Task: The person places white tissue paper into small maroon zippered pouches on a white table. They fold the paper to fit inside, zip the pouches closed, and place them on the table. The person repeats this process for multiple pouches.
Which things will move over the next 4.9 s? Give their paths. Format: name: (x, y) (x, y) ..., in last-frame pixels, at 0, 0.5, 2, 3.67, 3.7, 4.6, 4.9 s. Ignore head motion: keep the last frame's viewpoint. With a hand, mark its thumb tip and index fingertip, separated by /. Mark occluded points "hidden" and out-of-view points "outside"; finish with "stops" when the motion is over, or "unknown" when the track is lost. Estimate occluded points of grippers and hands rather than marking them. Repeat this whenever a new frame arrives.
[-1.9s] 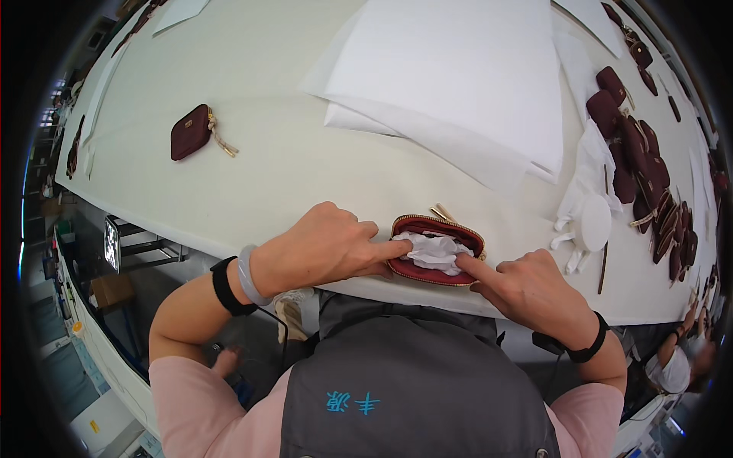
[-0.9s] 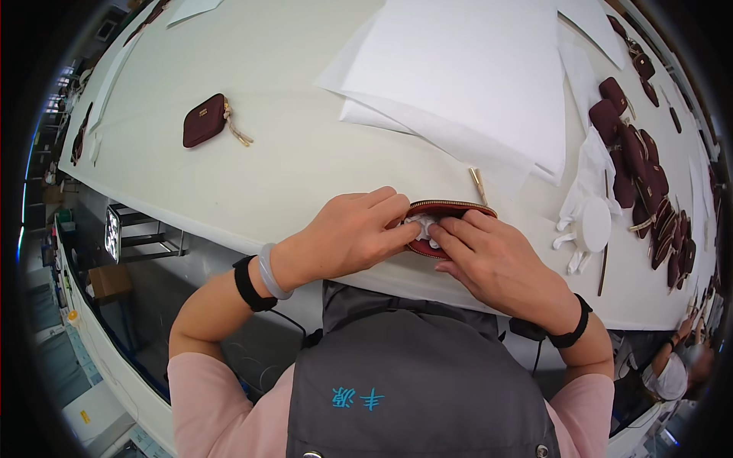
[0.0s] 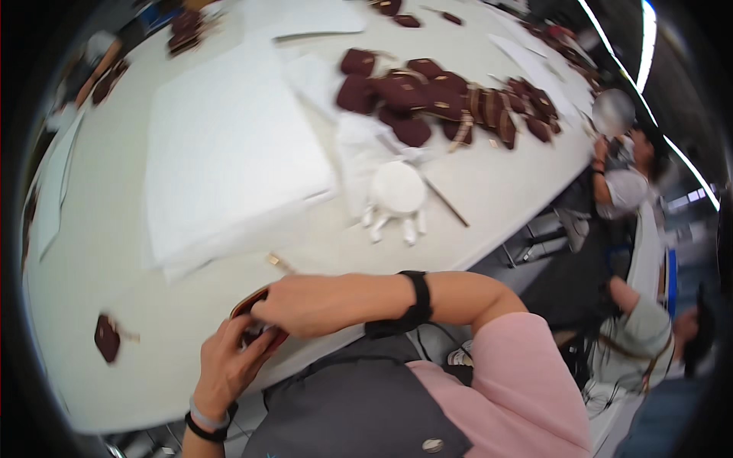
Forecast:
maroon zippered pouch: (257, 317) (246, 302) (303, 282) (311, 230) (310, 228) (299, 252) (295, 260)
left hand: (269, 347)/(271, 331) (248, 334)/(251, 322) (302, 280)/(296, 273) outside outside (288, 457)/outside outside
right hand: (281, 324)/(280, 316) (268, 345)/(281, 334) (293, 265)/(301, 257) (308, 220)/(318, 207) (309, 219)/(317, 204) (282, 252)/(291, 232) (295, 256)/(309, 242)

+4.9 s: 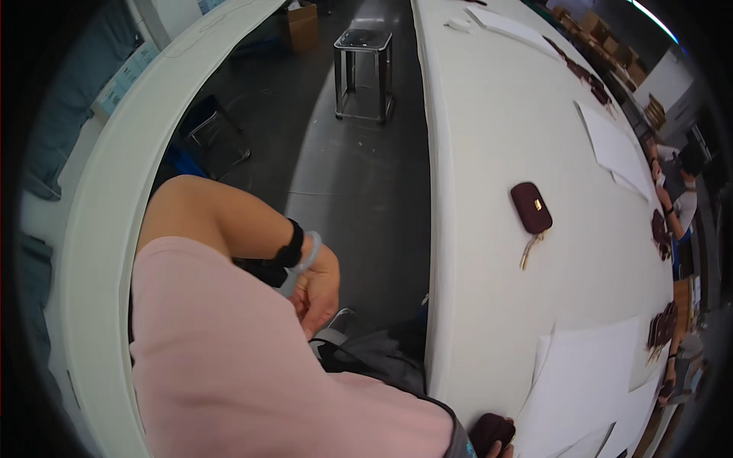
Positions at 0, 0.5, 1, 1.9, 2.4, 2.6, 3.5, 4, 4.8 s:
maroon zippered pouch: (491, 433) (487, 435) (496, 432) (511, 425) (504, 429) stops
left hand: (303, 341)/(285, 340) (310, 321)/(312, 311) (500, 448)/(507, 433) (196, 351)/(253, 380) (87, 278)/(147, 354) (199, 441)/outside (364, 336)/(349, 330) (383, 364)/(366, 362) (491, 364)/(488, 356)
right hand: (498, 441)/(495, 445) (492, 446)/(497, 446) (515, 421)/(523, 418) (526, 440)/(537, 435) (502, 444)/(512, 437) (503, 445)/(512, 438) (478, 451)/(492, 447) (472, 454)/(489, 448) outside

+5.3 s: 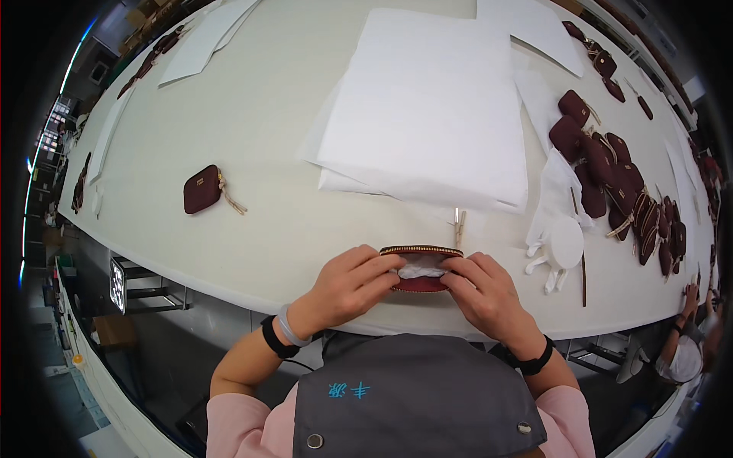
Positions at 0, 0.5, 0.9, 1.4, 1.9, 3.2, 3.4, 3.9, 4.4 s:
maroon zippered pouch: (420, 268) (423, 265) (426, 281) (401, 295) (406, 302) (412, 248) (410, 265) (405, 309) (396, 317)
crumpled white tissue paper: (420, 270) (420, 266) hidden hidden hidden (406, 256) hidden hidden hidden
white tissue paper sheet: (426, 112) (426, 112) (426, 112) (425, 106) (423, 111) (412, 91) (396, 175) (408, 175) (407, 185)
left hand: (386, 283)/(393, 276) (389, 275)/(392, 269) (407, 292)/(397, 281) (399, 187)/(398, 182) (375, 319)/(401, 300) (385, 273)/(381, 262) (383, 282)/(393, 262) (386, 296)/(383, 284) (378, 310)/(367, 305)
right hand: (457, 285)/(452, 278) (461, 288)/(448, 270) (464, 206)/(458, 174) (413, 220)/(423, 171) (416, 204)/(412, 174) (419, 144)/(407, 122) (426, 273)/(387, 257) (418, 319)/(393, 289) (453, 284)/(436, 272)

